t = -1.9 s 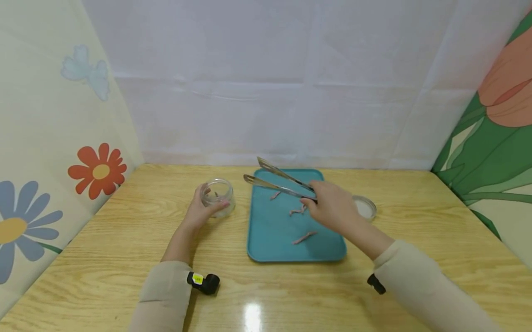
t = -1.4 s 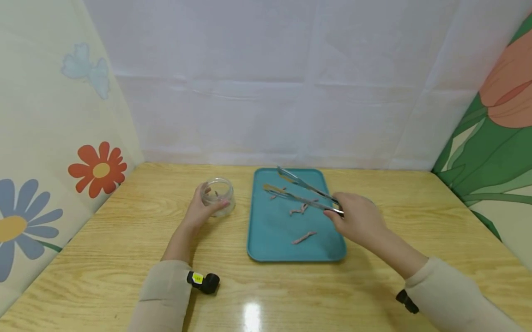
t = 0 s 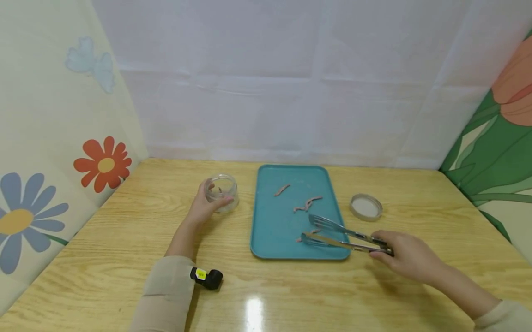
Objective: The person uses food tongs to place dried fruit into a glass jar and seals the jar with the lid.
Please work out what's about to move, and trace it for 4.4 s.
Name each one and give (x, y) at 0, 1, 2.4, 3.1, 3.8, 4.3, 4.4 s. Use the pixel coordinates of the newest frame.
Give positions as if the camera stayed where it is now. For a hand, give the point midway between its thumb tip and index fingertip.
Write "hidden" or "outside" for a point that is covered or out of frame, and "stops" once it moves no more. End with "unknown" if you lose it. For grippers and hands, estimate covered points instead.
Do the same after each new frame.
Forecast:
metal food tongs: (349, 239) (348, 243) (331, 195) (294, 180) (264, 182) (255, 186) (255, 187)
pink dried fruit strip: (309, 235) (301, 234) (287, 182) (256, 171) (226, 175) (219, 180) (219, 181)
right hand: (359, 248) (362, 256) (346, 214) (310, 198) (277, 197) (268, 200) (267, 200)

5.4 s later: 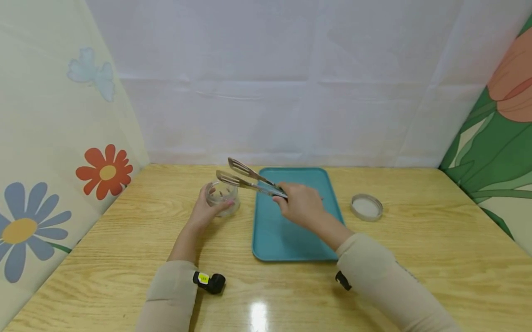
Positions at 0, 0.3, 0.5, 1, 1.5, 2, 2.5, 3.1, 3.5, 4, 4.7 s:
metal food tongs: (258, 182) (264, 176) (273, 171) (299, 168) (325, 177) (341, 189) (346, 199) (346, 204) (345, 209) (347, 215) (346, 218)
pink dried fruit strip: (312, 201) (312, 201) (312, 201) (312, 201) (312, 201) (312, 201) (312, 201) (309, 206) (307, 212) stops
right hand: (265, 195) (271, 190) (280, 186) (305, 182) (335, 194) (352, 206) (350, 205) (354, 218) (353, 222) stops

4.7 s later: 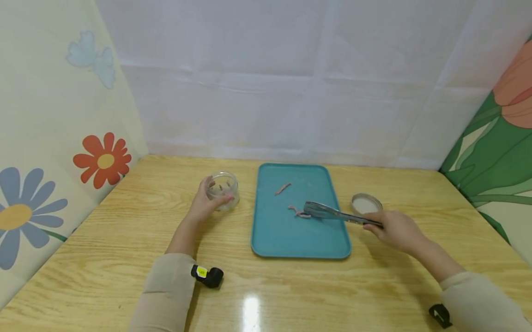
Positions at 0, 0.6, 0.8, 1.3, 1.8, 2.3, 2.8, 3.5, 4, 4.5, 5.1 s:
metal food tongs: (346, 217) (341, 196) (338, 187) (318, 166) (293, 160) (260, 167) (248, 178) (249, 183) (253, 178) (271, 165) (305, 169)
pink dried fruit strip: (304, 212) (303, 189) (299, 178) (278, 155) (252, 148) (224, 154) (213, 168) (216, 180) hidden hidden hidden
right hand: (354, 224) (350, 206) (347, 198) (328, 179) (301, 173) (270, 181) (257, 193) (256, 197) (260, 193) (279, 181) (312, 185)

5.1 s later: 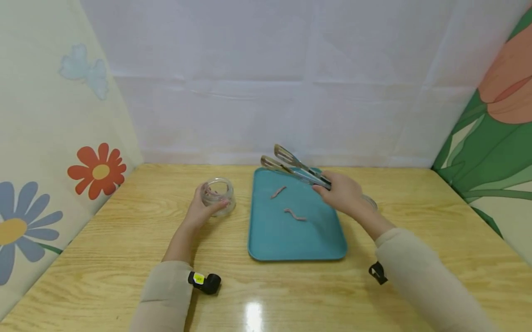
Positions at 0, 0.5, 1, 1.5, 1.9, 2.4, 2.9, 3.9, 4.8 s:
metal food tongs: (299, 172) (322, 179) (329, 194) (329, 207) (328, 215) (327, 219) (326, 219) (324, 188) (285, 164)
wavy pink dried fruit strip: (294, 216) (294, 216) (294, 216) (294, 216) (294, 216) (293, 214) (292, 213) (289, 176) (251, 151)
right hand: (307, 187) (327, 195) (336, 210) (339, 223) (336, 226) (336, 231) (335, 233) (334, 203) (293, 178)

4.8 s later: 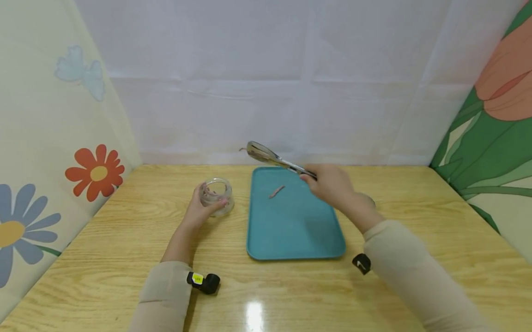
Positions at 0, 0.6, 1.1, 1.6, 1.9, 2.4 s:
metal food tongs: (283, 163) (256, 167) (247, 185) (245, 190) (245, 186) (258, 173)
wavy pink dried fruit strip: (249, 150) (222, 153) (215, 175) (213, 184) hidden hidden
right hand: (291, 177) (266, 184) (256, 199) (253, 203) (253, 200) (266, 189)

